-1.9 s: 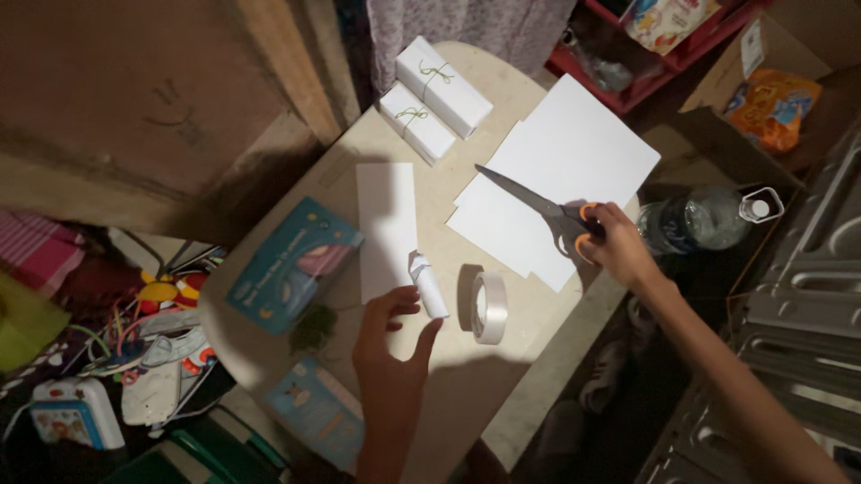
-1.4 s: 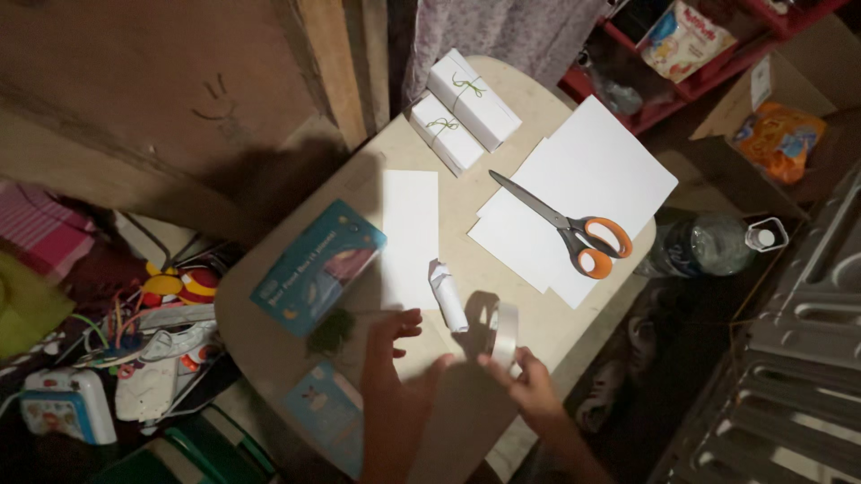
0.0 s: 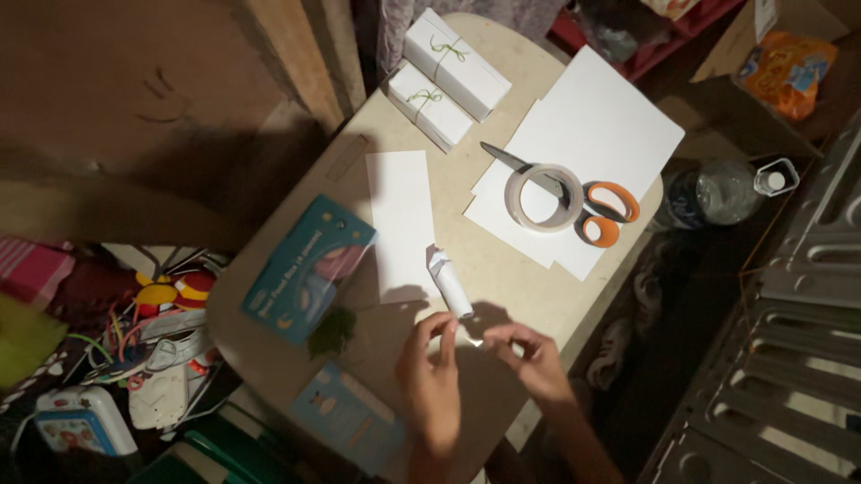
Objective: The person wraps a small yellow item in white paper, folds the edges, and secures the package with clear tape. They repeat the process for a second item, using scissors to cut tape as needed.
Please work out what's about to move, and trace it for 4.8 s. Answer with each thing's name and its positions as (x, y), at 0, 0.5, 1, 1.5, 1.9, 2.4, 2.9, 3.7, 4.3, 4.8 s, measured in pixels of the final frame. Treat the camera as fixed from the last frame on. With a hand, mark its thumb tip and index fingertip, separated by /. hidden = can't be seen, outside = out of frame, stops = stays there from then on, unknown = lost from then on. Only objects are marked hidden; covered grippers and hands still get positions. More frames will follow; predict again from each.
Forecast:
small white paper-wrapped roll: (449, 285) (449, 285) (448, 282) (523, 334) (533, 336) (540, 342) (547, 361) (541, 346) (525, 327) (537, 325)
strip of clear tape: (470, 337) (488, 353) (564, 350) (592, 345) (573, 334) (572, 337) (586, 348) (583, 356) (575, 334) (578, 297)
left hand: (453, 329)/(447, 320) (456, 358)/(449, 349) (453, 304)/(478, 287) (538, 351)/(553, 286) (551, 355)/(566, 280) (555, 374)/(559, 281) (564, 387)/(547, 278) (563, 376)/(517, 262) (545, 350)/(513, 257) (543, 346)/(525, 252)
right hand: (490, 346)/(486, 340) (508, 351)/(500, 344) (572, 349)/(580, 330) (605, 354)/(609, 315) (573, 350)/(586, 312) (570, 347)/(570, 308) (582, 376)/(535, 292) (587, 365)/(586, 322) (659, 348)/(642, 326) (584, 390)/(602, 372)

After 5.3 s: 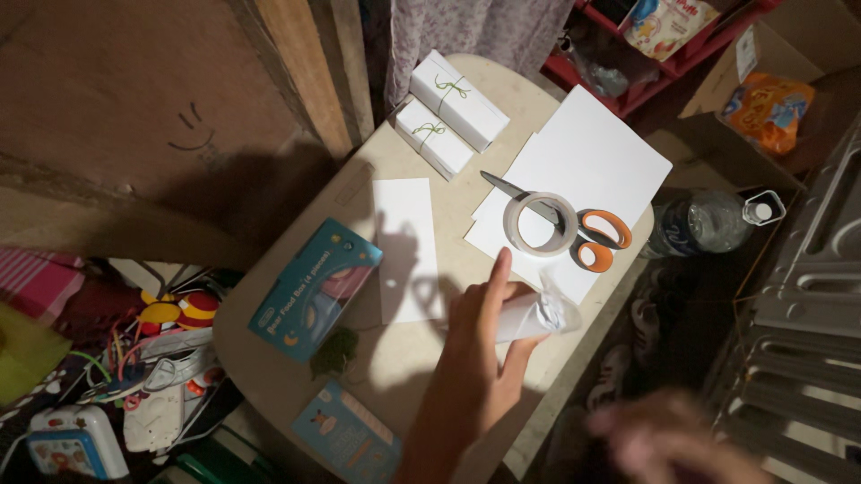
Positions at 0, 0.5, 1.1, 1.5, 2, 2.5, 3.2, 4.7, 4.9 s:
small white paper-wrapped roll: (522, 319) (539, 350) (556, 375) (577, 393) (541, 358) (528, 339) (549, 303) (580, 333) (576, 333)
strip of clear tape: (564, 307) (589, 352) (619, 397) (636, 422) (592, 370) (580, 337) hidden hidden hidden
left hand: (536, 336)/(500, 254) (551, 381)/(516, 278) (571, 409)/(529, 299) (582, 419)/(547, 293) (550, 387)/(550, 307) (549, 355)/(550, 290) (566, 310)/(543, 263) (590, 332)/(570, 274) (580, 327)/(570, 289)
right hand: (626, 438)/(632, 426) (602, 346)/(587, 330) (611, 349)/(590, 344) (573, 378)/(558, 335) (617, 306)/(586, 313) (609, 372)/(617, 349) (585, 352)/(597, 334) (613, 310)/(581, 284) (600, 294)/(559, 290)

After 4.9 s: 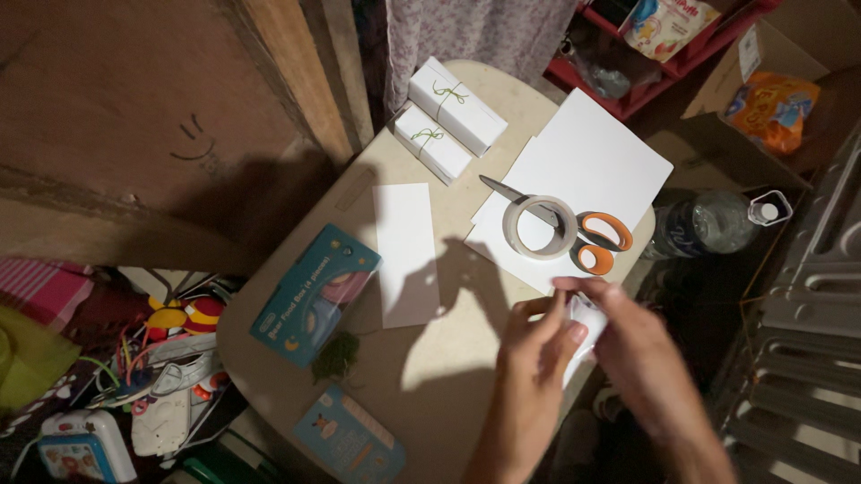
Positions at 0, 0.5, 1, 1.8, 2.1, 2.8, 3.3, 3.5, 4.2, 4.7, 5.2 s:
small white paper-wrapped roll: (579, 335) (559, 327) (554, 323) (574, 392) (568, 393) (574, 384) (574, 375) (557, 358) (523, 331) (497, 311) (466, 297)
left hand: (581, 329)/(570, 291) (498, 311)/(508, 285) (537, 315)/(549, 292) (569, 377)/(607, 328) (570, 371)/(597, 364) (606, 417)/(593, 353) (584, 399)/(594, 378) (603, 423)/(582, 302) (548, 355)/(564, 335) (463, 256)/(494, 244) (436, 270)/(445, 294)
right hand: (602, 295)/(561, 291) (603, 270)/(573, 288) (560, 338)/(546, 311) (597, 350)/(551, 372) (576, 357)/(536, 367) (537, 388)/(545, 373) (521, 381)/(532, 329) (521, 381)/(529, 339) (500, 349)/(492, 334) (485, 340)/(485, 326) (483, 317)/(471, 308)

